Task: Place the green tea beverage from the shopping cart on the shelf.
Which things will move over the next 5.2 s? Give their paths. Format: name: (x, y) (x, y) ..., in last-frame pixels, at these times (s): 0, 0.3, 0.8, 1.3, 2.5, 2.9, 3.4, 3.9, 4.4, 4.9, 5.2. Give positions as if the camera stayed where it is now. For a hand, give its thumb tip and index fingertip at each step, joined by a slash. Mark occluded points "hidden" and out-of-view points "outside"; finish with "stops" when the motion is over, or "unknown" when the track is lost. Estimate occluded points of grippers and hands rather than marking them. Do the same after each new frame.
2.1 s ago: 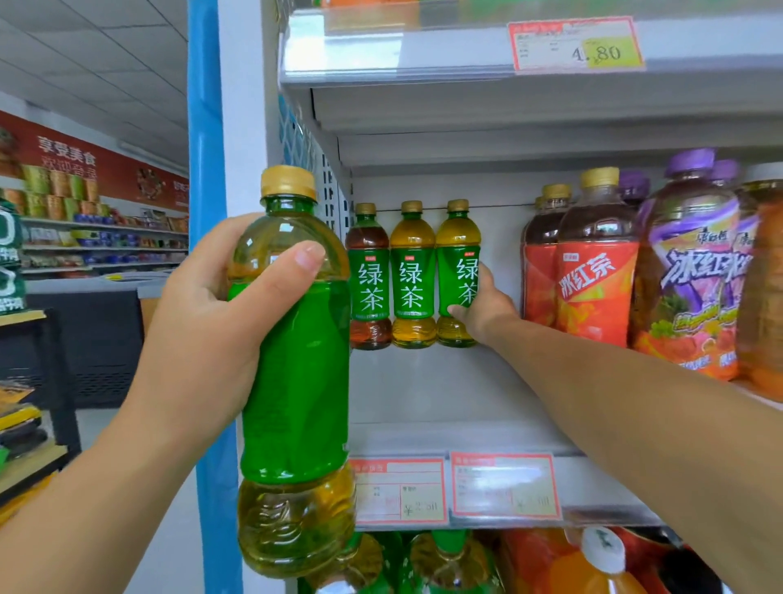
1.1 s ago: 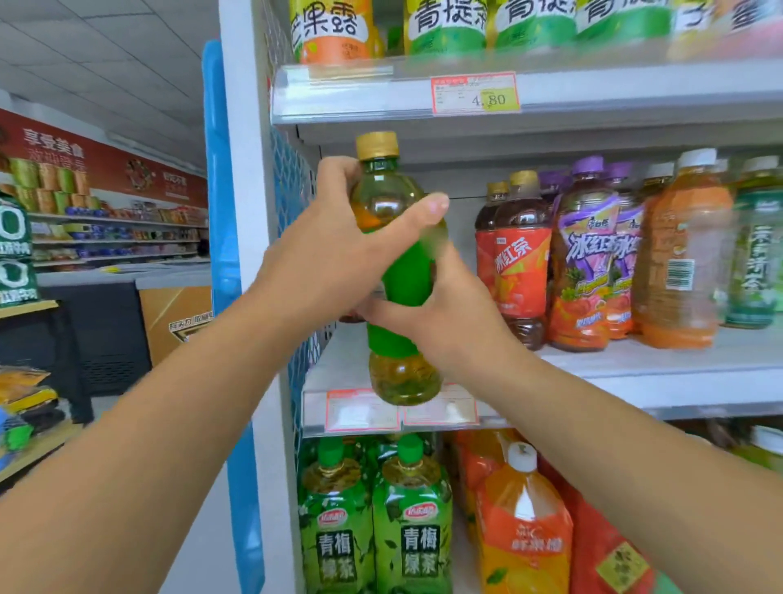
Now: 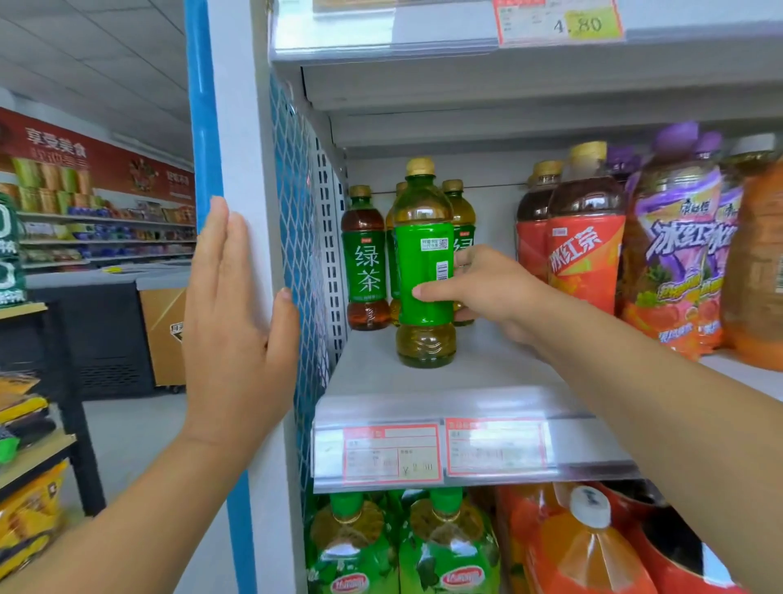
green tea bottle with yellow cap: (423, 266) (416, 266) (397, 264) (360, 263) hidden hidden hidden hidden hidden (363, 260) (363, 260)
left hand: (277, 285)/(227, 213) (276, 286)/(224, 213) (278, 288)/(222, 216) (276, 291)/(216, 224) outside outside outside outside outside outside outside/(469, 525)
right hand: (410, 295)/(416, 277) (390, 308)/(419, 259) (380, 295)/(396, 276) (353, 291)/(366, 274) outside outside outside outside outside outside outside/(690, 554)

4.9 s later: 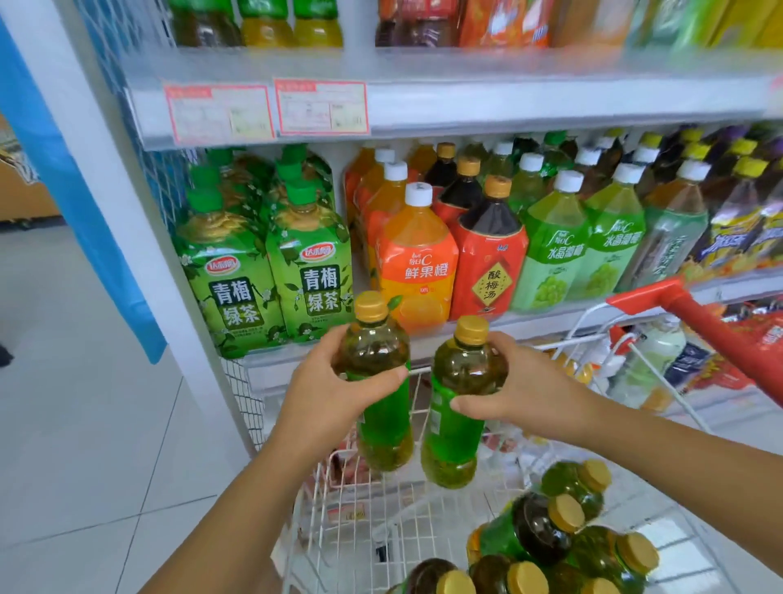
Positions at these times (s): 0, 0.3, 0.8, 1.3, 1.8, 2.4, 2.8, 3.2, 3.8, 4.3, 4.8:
green tea bottle with yellow cap: (460, 403) (430, 181) outside outside outside outside outside outside outside outside outside
green tea bottle with yellow cap: (378, 382) (255, 176) outside outside outside outside outside outside outside outside outside
left hand: (404, 371)/(379, 330) (320, 164)/(282, 134) outside outside outside outside outside outside outside outside outside
right hand: (451, 405)/(457, 349) (421, 191)/(444, 136) outside outside outside outside outside outside outside outside outside

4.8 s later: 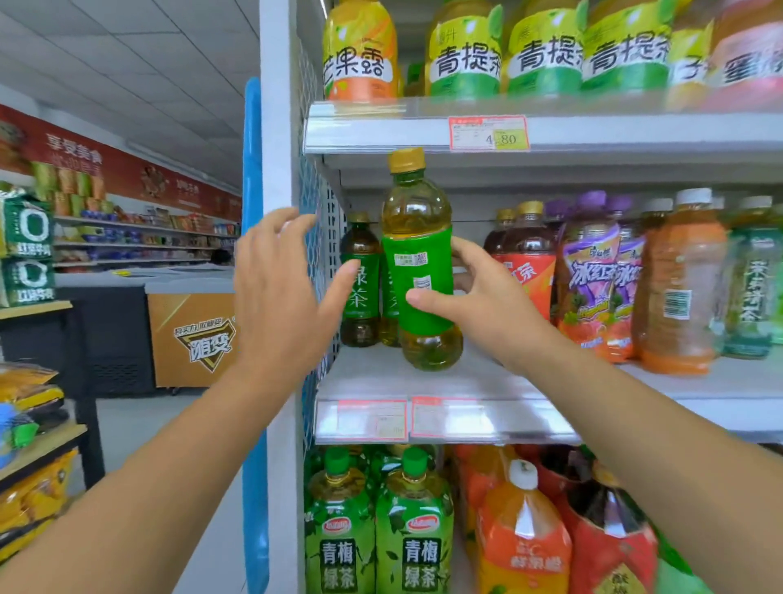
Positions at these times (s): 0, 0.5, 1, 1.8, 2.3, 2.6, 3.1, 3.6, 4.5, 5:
green tea bottle with yellow cap: (420, 261) (438, 287) (445, 286) (443, 280) (443, 280) (442, 279) (443, 270) stops
left hand: (357, 260)/(314, 219) (294, 290)/(260, 245) (296, 293)/(265, 242) (296, 297)/(265, 246) (297, 297)/(266, 247) (295, 297)/(265, 248) (389, 422)/(394, 371) outside outside outside
right hand: (405, 295)/(419, 243) (434, 301)/(427, 285) (435, 320)/(439, 295) (440, 310)/(458, 292) (444, 308)/(455, 285) (441, 307)/(460, 293) (550, 457)/(535, 409) outside outside outside

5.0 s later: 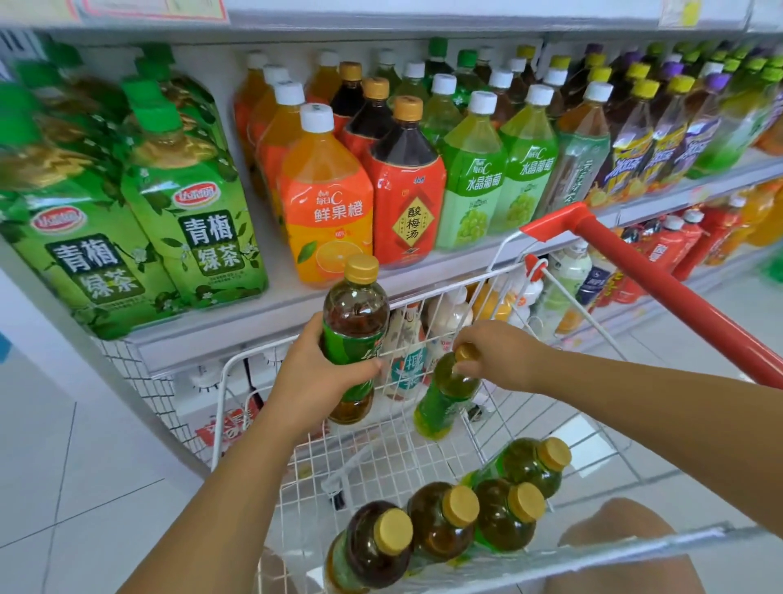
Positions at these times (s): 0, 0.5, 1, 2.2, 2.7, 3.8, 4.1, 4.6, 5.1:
green tea bottle with yellow cap: (448, 392) (440, 395) (404, 204) outside outside outside stops
dark green tea bottle with yellow cap: (354, 340) (352, 340) (194, 198) hidden hidden hidden hidden outside outside
left hand: (384, 364)/(357, 310) (382, 362)/(358, 311) (283, 224)/(235, 179) unknown
right hand: (452, 367)/(454, 349) (438, 420)/(433, 358) (381, 211)/(393, 128) outside outside outside unknown

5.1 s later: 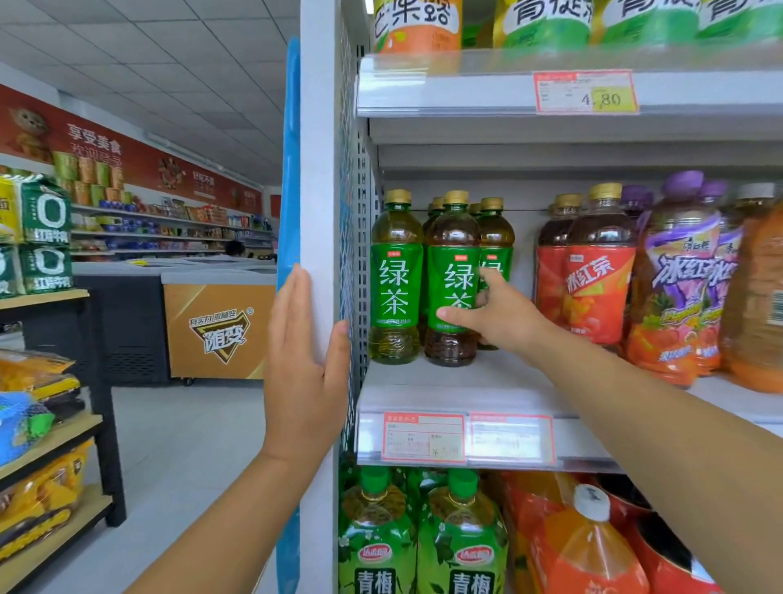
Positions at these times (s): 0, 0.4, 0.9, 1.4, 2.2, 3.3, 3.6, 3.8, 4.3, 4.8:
green tea bottle with yellow cap: hidden hidden hidden hidden outside outside outside (704, 261) (524, 283) (510, 281)
dark green tea bottle with yellow cap: hidden hidden outside outside outside outside (529, 555) (437, 418) (411, 428) (413, 424)
left hand: (338, 318)/(297, 266) (335, 321)/(294, 271) outside/(522, 551) outside outside outside (516, 471)/(493, 413) (438, 366)/(424, 337) (423, 373)/(416, 349) (419, 374)/(417, 348)
right hand: (437, 313)/(456, 279) (426, 314)/(458, 278) outside unknown

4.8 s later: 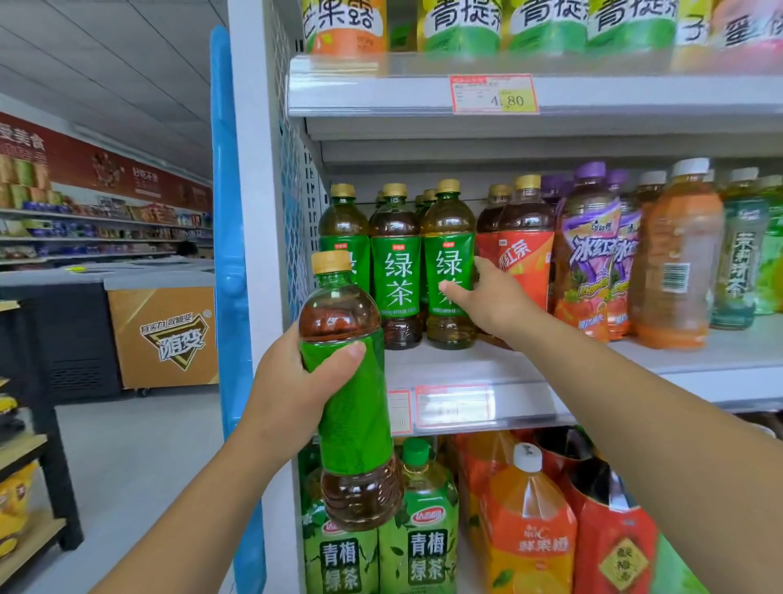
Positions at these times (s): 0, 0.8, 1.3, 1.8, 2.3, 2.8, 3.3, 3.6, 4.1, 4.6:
dark green tea bottle with yellow cap: (347, 392) (352, 381) (410, 246) (382, 271) (371, 270) (359, 270) (347, 271) (343, 270) (346, 280) hidden
left hand: (359, 352)/(361, 330) (368, 333)/(366, 313) (349, 236)/(323, 194) (288, 306)/(249, 252) (288, 310)/(246, 258) (287, 310)/(245, 258) (287, 311)/(245, 259) (287, 312)/(245, 260) (293, 328)/(262, 278) outside
right hand: (439, 280)/(456, 266) (437, 307)/(440, 270) (377, 315)/(399, 252) (380, 315)/(386, 287) (363, 319)/(388, 284) (349, 322)/(379, 280) (341, 319)/(370, 276) (334, 321)/(364, 276) (450, 311)/(456, 283) outside

